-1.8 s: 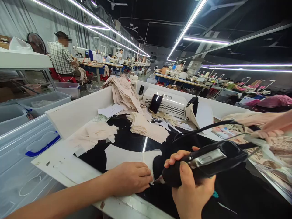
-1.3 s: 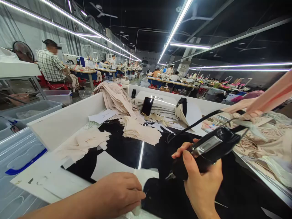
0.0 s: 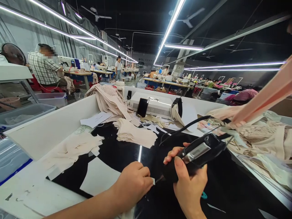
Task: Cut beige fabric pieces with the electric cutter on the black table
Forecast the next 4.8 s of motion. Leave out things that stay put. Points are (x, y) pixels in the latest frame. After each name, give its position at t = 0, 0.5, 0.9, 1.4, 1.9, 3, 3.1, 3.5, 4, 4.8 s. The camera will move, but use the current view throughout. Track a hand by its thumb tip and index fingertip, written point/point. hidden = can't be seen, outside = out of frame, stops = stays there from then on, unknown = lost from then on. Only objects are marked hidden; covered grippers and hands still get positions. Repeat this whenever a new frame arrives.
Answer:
black electric cutter: (194, 156) (191, 153) (195, 158) (197, 162) (203, 166) (193, 160) (196, 163) (191, 167) (197, 167) (210, 192)
pale beige fabric piece: (115, 184) (115, 184) (115, 184) (118, 186) (121, 190) (120, 190) (120, 191) (120, 191) (121, 191) (120, 186)
left hand: (152, 180)/(146, 187) (152, 179)/(146, 188) (153, 181)/(145, 188) (145, 187)/(141, 193) (140, 188)/(139, 198) (140, 188)/(138, 199) unknown
right hand: (174, 153)/(184, 146) (172, 150)/(182, 144) (176, 153)/(185, 147) (175, 157)/(185, 152) (179, 159)/(191, 152) (174, 155)/(185, 150) (174, 157)/(185, 151) (171, 161)/(180, 154) (176, 162)/(187, 155) (176, 181)/(193, 173)

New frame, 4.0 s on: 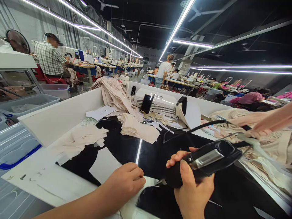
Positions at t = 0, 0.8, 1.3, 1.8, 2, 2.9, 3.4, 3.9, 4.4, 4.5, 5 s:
black electric cutter: (202, 162) (213, 186) (213, 187) (199, 166) (193, 163) (177, 152) (171, 150) (171, 143) (206, 171) (209, 175) (204, 176)
pale beige fabric piece: (123, 180) (123, 176) (122, 175) (125, 175) (125, 174) (123, 175) (122, 173) (125, 172) (133, 186) (133, 187) (131, 185)
left hand: (139, 180)/(140, 188) (127, 181)/(135, 185) outside/(146, 188) (142, 204)/(147, 189) (143, 199)/(147, 188) (140, 200)/(143, 188) (140, 194)/(143, 187) (118, 179)/(128, 184) (132, 189)/(132, 188) (133, 187)/(134, 188) (149, 200)/(151, 205)
right hand: (180, 157)/(191, 151) (180, 174)/(196, 168) (178, 174)/(195, 168) (173, 159)/(187, 152) (168, 157)/(182, 151) (159, 148)/(169, 143) (157, 146)/(165, 141) (156, 143)/(164, 139) (184, 164)/(192, 156) (185, 168)/(193, 159) (179, 170)/(189, 160)

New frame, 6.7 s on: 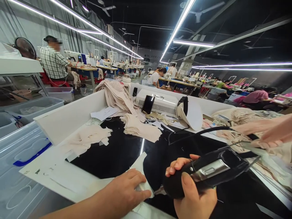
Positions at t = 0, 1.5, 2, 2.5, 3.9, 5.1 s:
black electric cutter: (205, 173) (189, 158) (187, 156) (189, 159) (189, 155) (179, 152)
left hand: (143, 192)/(151, 194) (143, 194)/(152, 194) (141, 205)/(150, 194) (140, 205)/(145, 191) (142, 207)/(145, 186) (135, 204)/(143, 184)
right hand: (181, 166)/(191, 158) (169, 152)/(179, 148) (168, 152)/(177, 147) (169, 155)/(179, 148) (168, 150)/(180, 146) (162, 148)/(172, 143)

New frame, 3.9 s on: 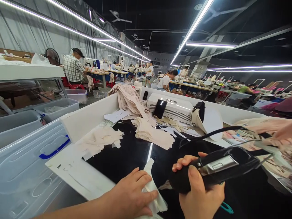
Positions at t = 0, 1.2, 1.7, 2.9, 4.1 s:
black electric cutter: (214, 169) (200, 164) (196, 160) (199, 167) (188, 154)
left hand: outside/(157, 196) (146, 214)/(155, 194) (148, 212)/(155, 194) (145, 195)/(151, 185) (145, 205)/(152, 190)
right hand: (187, 161)/(201, 157) (179, 157)/(190, 153) (177, 154)/(188, 150) (177, 160)/(189, 155) (172, 148)/(182, 146)

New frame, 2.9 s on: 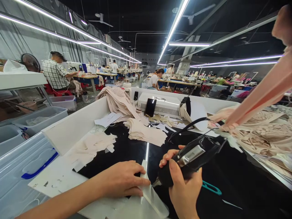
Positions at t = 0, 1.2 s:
black electric cutter: (188, 159) (178, 149)
left hand: (144, 196)/(149, 185) (144, 207)/(150, 189)
right hand: (168, 156)/(179, 149) (163, 145)/(172, 141)

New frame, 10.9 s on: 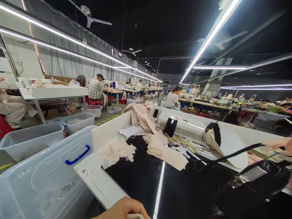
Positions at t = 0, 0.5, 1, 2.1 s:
pale beige fabric piece: (136, 216) (156, 203) (160, 169) (161, 151)
left hand: outside (163, 210)/(155, 204) (156, 154)/(152, 152) (150, 145)/(156, 147)

